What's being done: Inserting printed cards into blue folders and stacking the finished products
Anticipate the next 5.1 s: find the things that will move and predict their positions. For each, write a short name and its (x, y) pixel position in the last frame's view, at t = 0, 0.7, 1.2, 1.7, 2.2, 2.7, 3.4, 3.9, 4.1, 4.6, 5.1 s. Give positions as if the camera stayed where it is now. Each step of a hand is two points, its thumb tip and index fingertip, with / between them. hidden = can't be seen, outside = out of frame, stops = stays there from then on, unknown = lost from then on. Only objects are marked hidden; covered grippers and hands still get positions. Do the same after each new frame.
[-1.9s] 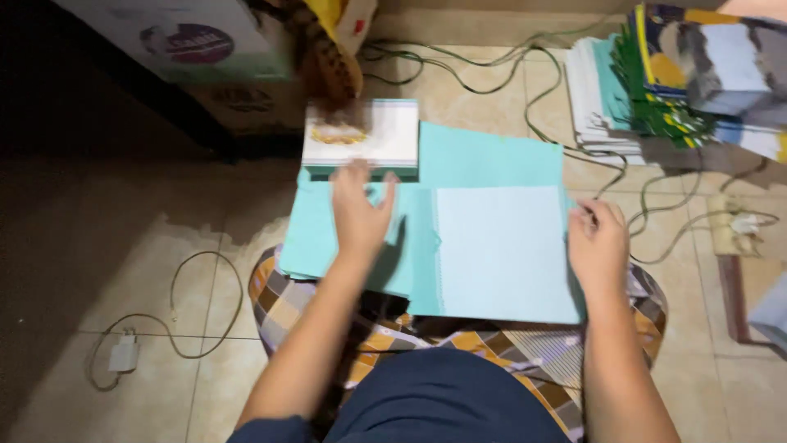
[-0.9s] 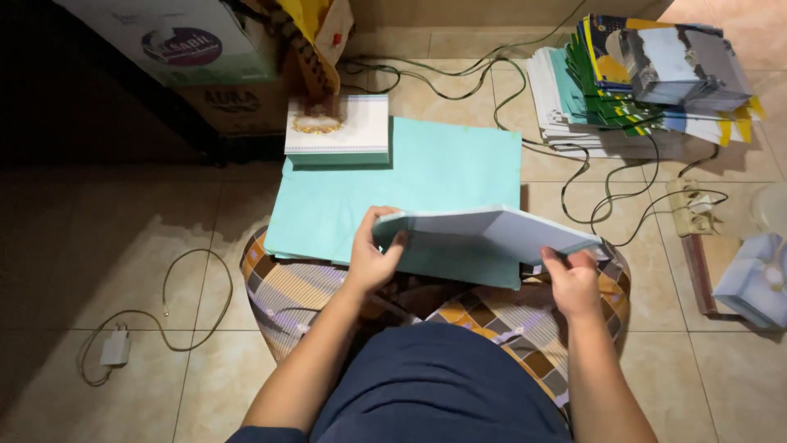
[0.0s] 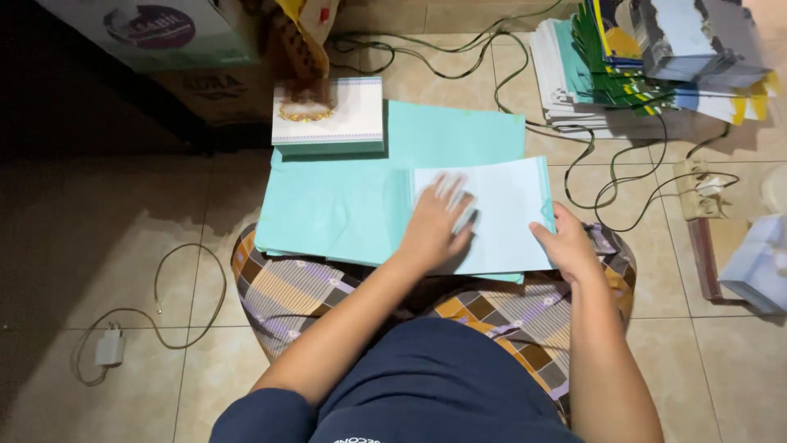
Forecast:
stack of unfolded pale blue cards: (473, 219) (500, 231) stops
white and teal card with gold ornament: (476, 218) (466, 221) (448, 226) stops
left hand: (470, 227)/(473, 198) (464, 217)/(472, 205) (446, 208)/(453, 195) (464, 221)/(465, 191) (466, 223)/(464, 191) (456, 217)/(451, 185) (447, 214)/(448, 185) (447, 211)/(447, 185) (447, 210)/(445, 184) (449, 211)/(446, 185) (444, 208)/(436, 185)
right hand: (530, 222)/(533, 205) (501, 239)/(475, 218) (492, 262)/(477, 227) (488, 210)/(476, 180) (486, 217)/(479, 184) (488, 262)/(475, 231) (487, 269)/(471, 236) (482, 216)/(470, 186) (486, 265)/(476, 231) (481, 220)/(473, 190) (489, 261)/(503, 232)

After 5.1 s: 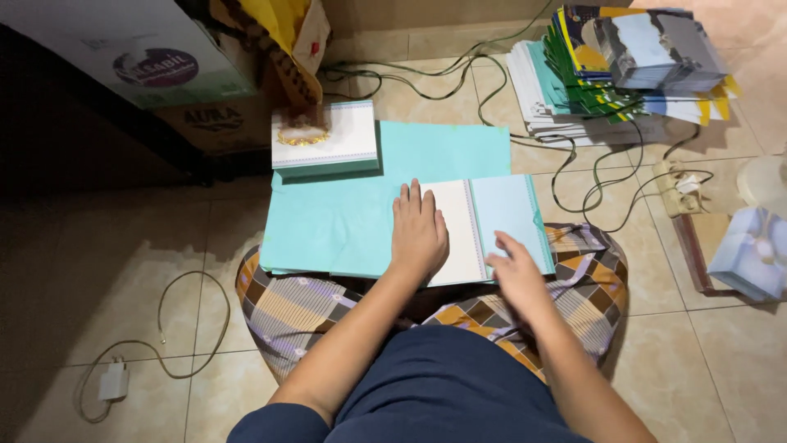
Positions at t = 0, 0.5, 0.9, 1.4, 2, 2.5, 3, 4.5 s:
white and teal card with gold ornament: (445, 233) (448, 229) (448, 225) (469, 203) (434, 233) stops
left hand: (439, 213)/(430, 192) (439, 209)/(431, 188) (440, 209)/(432, 184) (428, 212)/(436, 199) (447, 223)/(446, 198) (447, 224)/(445, 196) (445, 225)/(443, 196) (443, 220)/(440, 220)
right hand: (486, 259)/(497, 232) (496, 234)/(483, 231) (464, 242)/(464, 258) (511, 231)/(551, 192) (471, 258)/(470, 233) (477, 257)/(457, 227) (466, 213)/(447, 188) (465, 268)/(473, 219)

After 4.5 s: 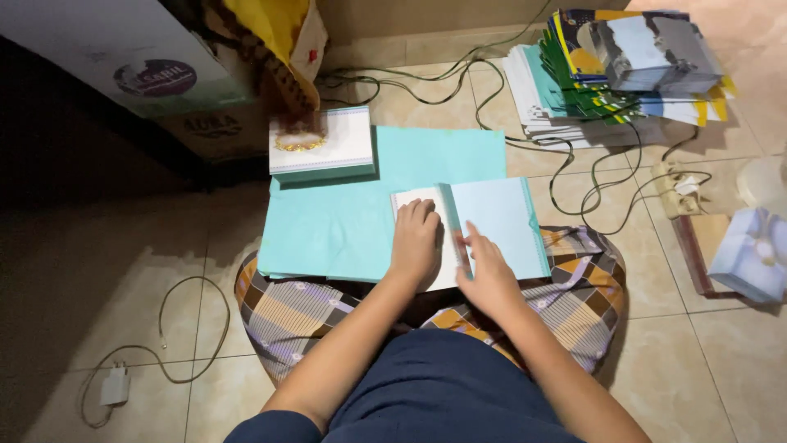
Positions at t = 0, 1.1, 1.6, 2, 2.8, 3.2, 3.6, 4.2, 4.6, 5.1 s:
left hand: (438, 224)/(435, 225) (444, 232)/(445, 207) (444, 229)/(439, 200) stops
right hand: (459, 273)/(468, 224) (464, 260)/(460, 231) (465, 268)/(456, 239) (459, 232)/(448, 205) (464, 250)/(453, 223) (456, 212)/(447, 186) (463, 255)/(455, 225) (456, 221)/(449, 195) (461, 243)/(451, 217) (464, 255)/(453, 227)

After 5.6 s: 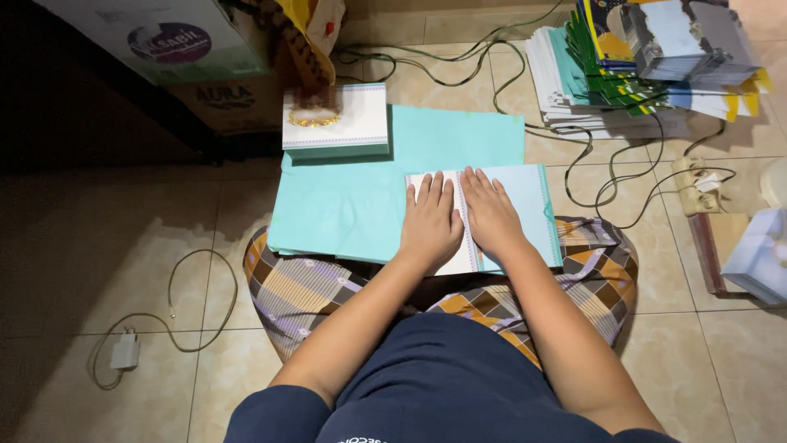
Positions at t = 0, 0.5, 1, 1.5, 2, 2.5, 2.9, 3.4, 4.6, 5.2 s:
white and teal card with gold ornament: (441, 223) (445, 225) (396, 244) (337, 210) (330, 212) stops
white and teal card with gold ornament: (507, 217) (507, 217) (507, 217) (507, 217) (507, 217) (485, 218) (485, 214) (463, 218) (485, 215) (481, 216)
left hand: (457, 213)/(449, 183) (479, 246)/(485, 216) (415, 275)/(428, 230) (302, 215)/(295, 195) (473, 228)/(478, 201) (484, 240)/(490, 205) (484, 235)/(488, 208) (440, 196)/(455, 184) (471, 231)/(481, 217) (472, 230)/(480, 219)
right hand: (469, 203)/(461, 176) (497, 240)/(485, 223) (494, 242)/(483, 226) (486, 242)/(483, 225) (485, 245)/(483, 224) (524, 240)/(551, 221) (515, 244)/(516, 215) (482, 254)/(485, 229) (563, 235)/(564, 219) (533, 242)/(521, 222)

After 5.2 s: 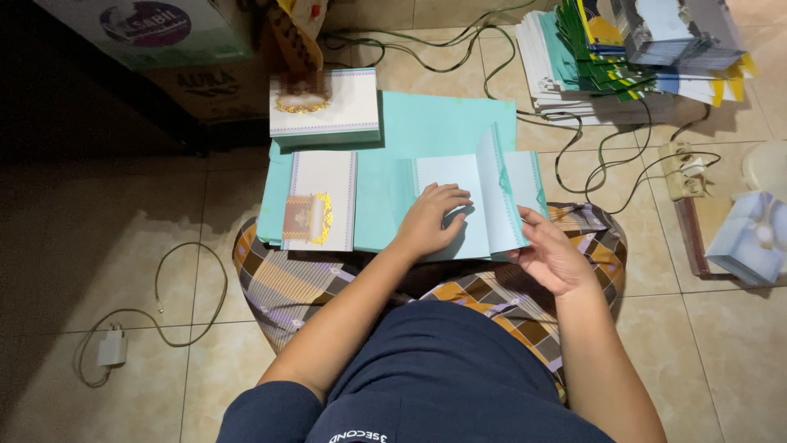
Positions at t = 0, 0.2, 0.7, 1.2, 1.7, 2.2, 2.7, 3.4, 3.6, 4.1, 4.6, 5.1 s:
white and teal card with gold ornament: (473, 203) (466, 202) (463, 199) (458, 201) (447, 207) stops
left hand: (464, 217)/(472, 206) (467, 211)/(473, 204) (470, 212)/(467, 204) (450, 207)/(447, 174) (457, 212)/(460, 183) (470, 196)/(466, 166) (470, 195)/(467, 166) (470, 193)/(462, 161) (469, 193)/(460, 162) (467, 192)/(461, 162) stops
right hand: (526, 228)/(513, 208) (508, 234)/(502, 205) (466, 255)/(479, 211) (549, 231)/(563, 206) (490, 232)/(479, 207) (492, 232)/(479, 209) (489, 233)/(475, 203) (486, 220)/(478, 189) (480, 188)/(473, 159) (485, 213)/(472, 186) (489, 251)/(476, 220) (481, 193)/(472, 163)

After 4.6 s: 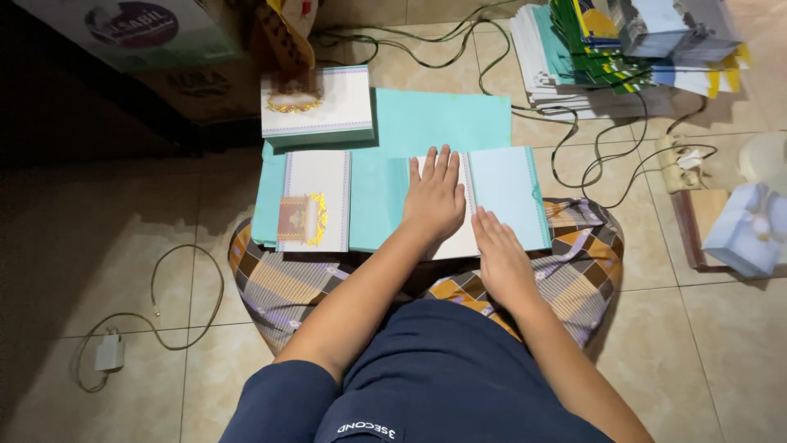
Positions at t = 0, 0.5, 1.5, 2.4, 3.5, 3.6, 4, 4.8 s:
white and teal card with gold ornament: (443, 206) (441, 205) (459, 218) (429, 209) stops
left hand: (461, 187)/(455, 157) (458, 186)/(451, 157) (454, 220)/(467, 195) (437, 197)/(441, 164) (444, 206)/(439, 171) stops
right hand: (486, 248)/(472, 217) (476, 190)/(467, 160) (501, 227)/(498, 218) (464, 228)/(459, 223) (461, 205)/(446, 175) (469, 225)/(452, 197) (464, 205)/(447, 178) (464, 200)/(445, 174)

